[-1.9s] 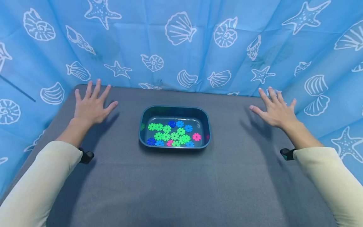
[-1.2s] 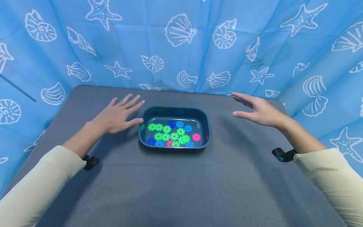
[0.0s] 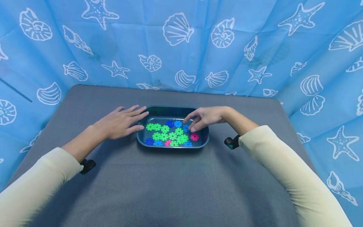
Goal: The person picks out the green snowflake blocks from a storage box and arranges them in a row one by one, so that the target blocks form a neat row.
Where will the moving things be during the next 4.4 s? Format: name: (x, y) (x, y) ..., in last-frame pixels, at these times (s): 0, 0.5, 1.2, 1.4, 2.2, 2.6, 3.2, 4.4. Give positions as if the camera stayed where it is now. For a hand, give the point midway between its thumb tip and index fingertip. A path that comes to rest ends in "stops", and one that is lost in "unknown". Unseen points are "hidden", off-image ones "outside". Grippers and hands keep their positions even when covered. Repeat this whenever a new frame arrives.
green snowflake block: (183, 139) (183, 139) (178, 143) (177, 144) hidden hidden (182, 142) (216, 121)
right hand: (191, 126) (188, 128) (180, 136) (179, 137) (180, 143) (178, 141) (183, 135) (222, 116)

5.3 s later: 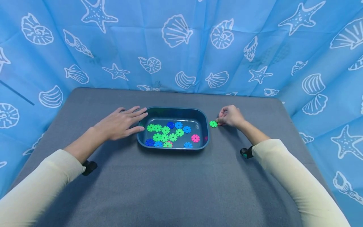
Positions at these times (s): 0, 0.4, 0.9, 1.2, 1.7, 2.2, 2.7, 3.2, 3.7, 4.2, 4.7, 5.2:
green snowflake block: (168, 144) (168, 144) (168, 144) (168, 144) (168, 144) (168, 144) (166, 146) (166, 147) (167, 148) (170, 146) (180, 138) (202, 126)
right hand: (222, 120) (217, 113) (199, 109) (186, 114) (172, 128) (168, 137) (166, 140) (166, 142) (167, 142) (169, 139) (182, 131) (204, 118)

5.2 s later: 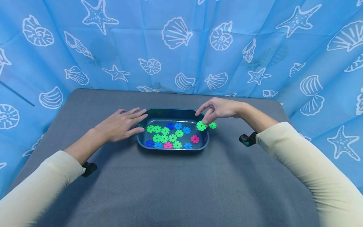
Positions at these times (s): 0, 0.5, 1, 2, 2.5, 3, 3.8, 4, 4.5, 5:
green snowflake block: (201, 126) (217, 119) (222, 126) stops
right hand: (203, 119) (223, 114) (229, 123) (227, 122) (215, 109) (194, 116) (182, 135) (179, 137) (177, 141) (175, 144)

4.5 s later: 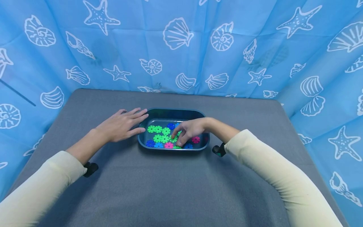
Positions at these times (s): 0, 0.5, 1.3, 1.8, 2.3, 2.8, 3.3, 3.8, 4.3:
green snowflake block: (178, 148) (177, 148) (177, 148) (181, 145) (196, 136) (217, 128) (232, 128) (229, 127) (228, 127)
right hand: (178, 141) (176, 144) (177, 143) (183, 138) (198, 129) (222, 123) (238, 125) stops

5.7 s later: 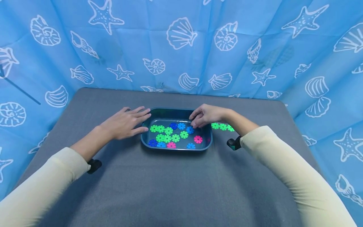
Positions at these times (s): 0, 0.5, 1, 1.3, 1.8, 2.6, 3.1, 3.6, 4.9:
green snowflake block: (184, 134) (184, 134) (182, 136) (182, 142) (181, 146) (179, 148) (177, 148) (177, 147) (223, 125)
right hand: (195, 122) (188, 128) (186, 129) (185, 134) (183, 139) (178, 144) (179, 144) (181, 142) (228, 122)

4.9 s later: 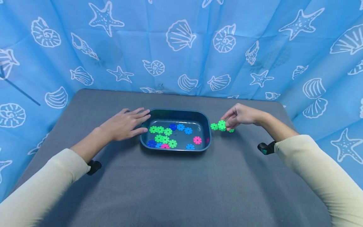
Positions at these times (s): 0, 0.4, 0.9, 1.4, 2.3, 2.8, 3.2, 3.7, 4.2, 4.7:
green snowflake block: (222, 125) (234, 127) (238, 129) stops
right hand: (227, 123) (240, 125) (245, 127) (244, 127) (231, 114) (201, 113) (186, 127) (177, 136) (176, 140) (175, 145)

